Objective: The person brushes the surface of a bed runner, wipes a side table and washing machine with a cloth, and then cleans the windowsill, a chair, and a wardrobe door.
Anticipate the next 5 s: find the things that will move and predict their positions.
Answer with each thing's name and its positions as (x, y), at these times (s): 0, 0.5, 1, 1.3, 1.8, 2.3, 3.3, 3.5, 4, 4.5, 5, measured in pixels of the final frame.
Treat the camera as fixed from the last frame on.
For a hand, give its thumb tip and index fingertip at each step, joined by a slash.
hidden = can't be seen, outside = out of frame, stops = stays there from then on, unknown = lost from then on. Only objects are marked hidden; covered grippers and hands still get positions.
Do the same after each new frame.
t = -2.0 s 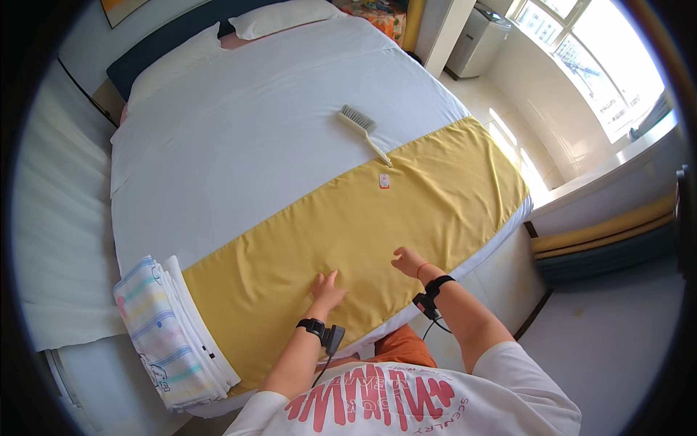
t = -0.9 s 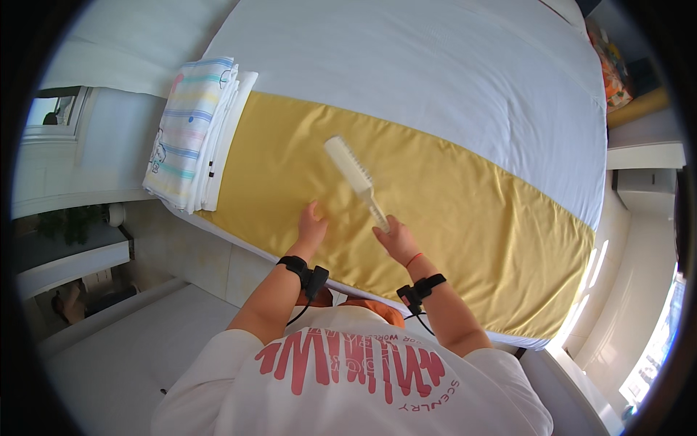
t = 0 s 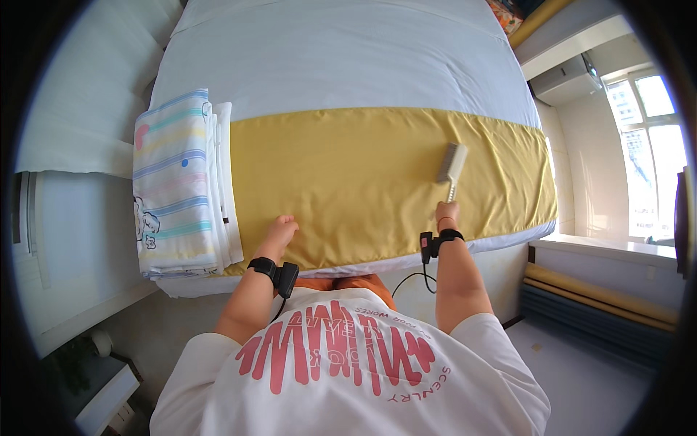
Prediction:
cream bed brush: (453, 172) (448, 216) (510, 243) (558, 239) (581, 208) (572, 145) (594, 188) (583, 194) (583, 196) (583, 161) (581, 131)
left hand: (291, 225)/(289, 219) (323, 205)/(317, 200) (393, 212)/(387, 210) (439, 216)/(428, 207) (470, 192)/(467, 190) (492, 190)/(482, 189) (526, 202)/(512, 195) (527, 200)/(519, 197) (535, 190)/(523, 182) (539, 183)/(530, 182) (545, 176)/(537, 176)
right hand: (440, 198)/(442, 203) (449, 242)/(447, 252) (475, 257)/(472, 260) (500, 247)/(500, 250) (536, 223)/(536, 228) (522, 160)/(523, 164) (560, 201)/(559, 206) (556, 213)/(554, 216) (559, 217)/(558, 223) (556, 169)/(555, 170) (556, 144)/(553, 145)

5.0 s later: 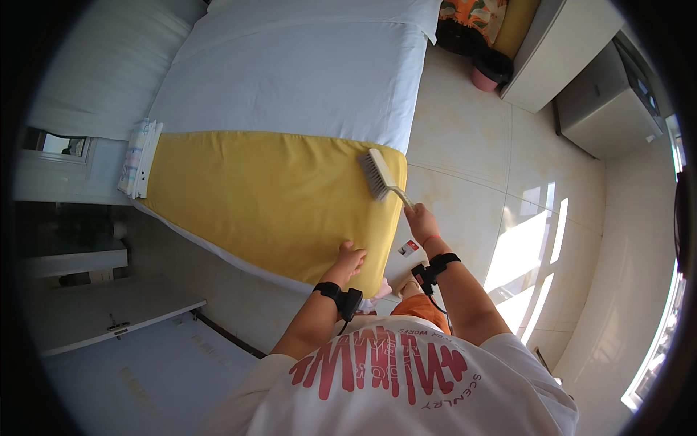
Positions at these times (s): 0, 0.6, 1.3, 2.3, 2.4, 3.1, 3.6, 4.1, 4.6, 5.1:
cream bed brush: (383, 178) (384, 140) (410, 75) (392, 15) (381, 3) outside outside outside outside (369, 5)
left hand: (365, 254)/(360, 250) (406, 158)/(411, 162) (392, 111)/(387, 113) (390, 52)/(388, 52) (375, 36)/(373, 36) (385, 6)/(382, 5) (390, 8)/(385, 9) (394, 6)/(384, 11) outside (387, 24)/(378, 30)
right hand: (412, 211)/(420, 214) (416, 181)/(419, 169) (434, 89)/(435, 95) (431, 26)/(432, 31) (433, 21)/(434, 26) (436, 10)/(437, 13) (442, 3)/(443, 6) outside outside outside

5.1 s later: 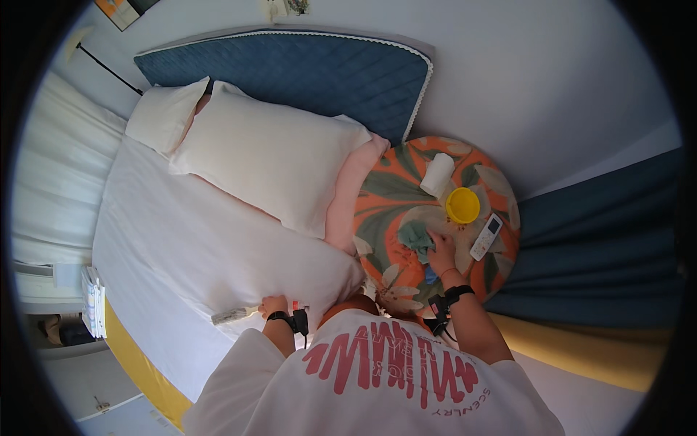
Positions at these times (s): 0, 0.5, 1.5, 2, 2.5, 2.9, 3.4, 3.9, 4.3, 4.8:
green cloth: (415, 238) (395, 245) (396, 158) (441, 141) (420, 164) (392, 202) (401, 246) (413, 244) stops
blue cloth: (430, 272) (430, 272) (430, 272) (430, 272) (430, 272) (430, 272) (417, 270) (445, 268) (436, 276) (467, 218)
white paper roll: (437, 174) (437, 174) (437, 167) (460, 186) (457, 181) (425, 168) (396, 152) stops
yellow bowl: (462, 205) (462, 205) (462, 205) (462, 205) (462, 205) (462, 205) (462, 205) (462, 205) (464, 202) (452, 166)
left hand: (276, 298)/(267, 300) (390, 246)/(382, 228) (385, 171)/(391, 160) (427, 158)/(437, 142) (415, 179)/(428, 176) (374, 213)/(389, 210) (380, 257)/(394, 250) (419, 213)/(420, 200) (436, 228)/(444, 215) (441, 188)/(440, 176)
right hand: (426, 247)/(424, 238) (405, 245)/(405, 233) (423, 190)/(442, 174) (454, 207)/(468, 196) (451, 198)/(467, 189) (418, 183)/(434, 170) (421, 274)/(424, 259) (451, 274)/(459, 263) (441, 282)/(445, 268) (468, 223)/(476, 212)

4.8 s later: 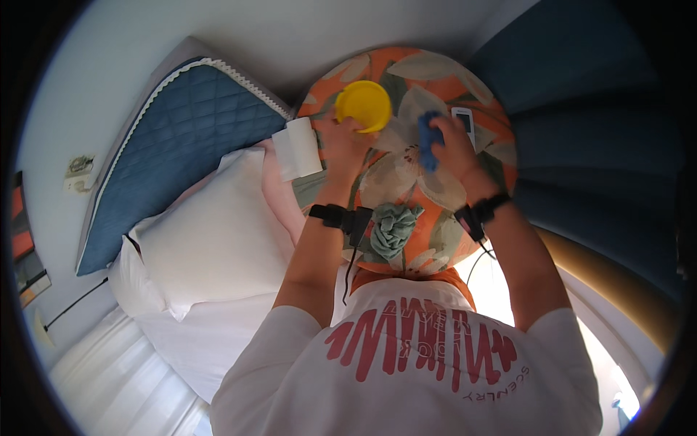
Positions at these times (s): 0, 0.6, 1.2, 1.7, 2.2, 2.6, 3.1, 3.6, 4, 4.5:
green cloth: (394, 228) (394, 228) (394, 228) (394, 228) (406, 245) (359, 298) (388, 298) (457, 303) (511, 308) (482, 303)
blue cloth: (428, 140) (435, 189) (472, 175) (485, 182) (480, 188) (357, 252) (489, 219) (508, 296) (581, 294) (566, 295)
yellow bowl: (363, 107) (379, 106) stops
left hand: (373, 137)/(360, 128) (388, 132)/(378, 118) (460, 171)/(441, 141) (466, 153)/(445, 126) (393, 254)/(401, 237) (360, 293)/(352, 279) (387, 289)/(382, 270) (452, 290)/(447, 273) (500, 303)/(495, 287) (477, 301)/(471, 290)
right hand: (434, 146)/(432, 128) (445, 199)/(445, 185) (479, 187)/(476, 183) (489, 195)/(485, 188) (472, 197)/(473, 180) (373, 256)/(369, 254) (491, 228)/(486, 220) (515, 295)/(509, 292) (563, 306)/(564, 303) (505, 263)/(506, 258)

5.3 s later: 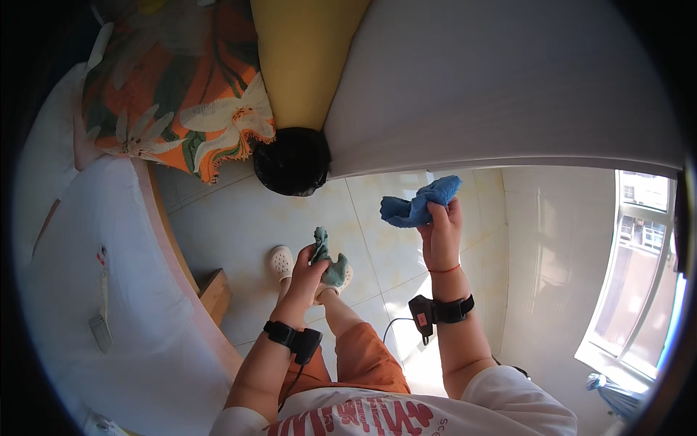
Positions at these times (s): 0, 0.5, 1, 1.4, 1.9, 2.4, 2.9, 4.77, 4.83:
green cloth: (329, 259) (344, 261) (368, 241) (387, 215) (371, 209) (362, 212) (360, 213) (351, 243) (358, 236)
blue cloth: (419, 203) (399, 190) (510, 115) (547, 137) (447, 139) (378, 169) (417, 152) (379, 183) (379, 172)
left hand: (329, 261)/(323, 247) (350, 266)/(341, 248) (375, 252)/(363, 229) (395, 215)/(386, 198) (369, 213)/(362, 198) (353, 218)/(346, 202) (357, 216)/(351, 203) (347, 248)/(342, 239) (355, 244)/(351, 235)
right hand: (432, 190)/(438, 182) (413, 186)/(418, 181) (507, 147)/(524, 137) (537, 143)/(551, 140) (445, 153)/(453, 139) (372, 172)/(376, 168) (419, 154)/(417, 152) (396, 195)/(385, 193) (393, 188)/(382, 183)

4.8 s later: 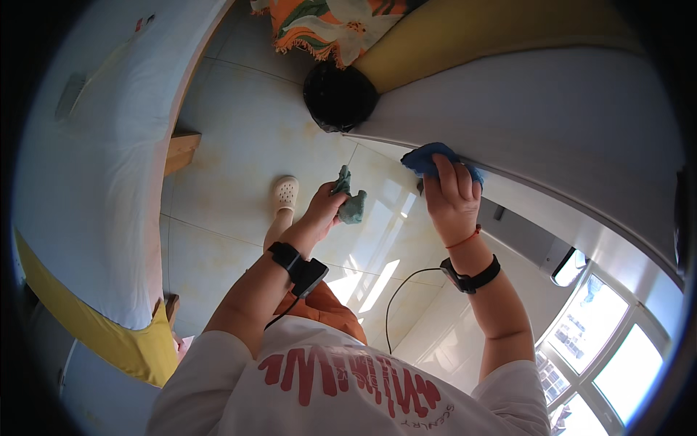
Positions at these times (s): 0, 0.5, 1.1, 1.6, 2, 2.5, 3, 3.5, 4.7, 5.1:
green cloth: (348, 197) (348, 204) (373, 230) (366, 231) (345, 241) (374, 243) (405, 252) (464, 264) (507, 286) (507, 292)
blue cloth: (438, 161) (394, 138) (427, 178) (412, 179) (369, 161) (462, 197) (483, 241) (562, 266) (539, 291) (544, 290)
left hand: (349, 200)/(347, 191) (345, 206)/(342, 198) (373, 231)/(369, 225) (365, 235)/(362, 227) (350, 241)/(346, 233) (376, 247)/(375, 237) (414, 253)/(420, 227) (471, 264)/(474, 246) (512, 287)/(512, 275) (512, 293)/(511, 282)
right hand: (436, 182)/(432, 171) (381, 153)/(380, 142) (429, 194)/(428, 191) (412, 170)/(410, 165) (391, 157)/(388, 156) (471, 201)/(471, 198) (486, 256)/(493, 241) (552, 272)/(558, 263) (537, 298)/(542, 294) (542, 300)/(548, 294)

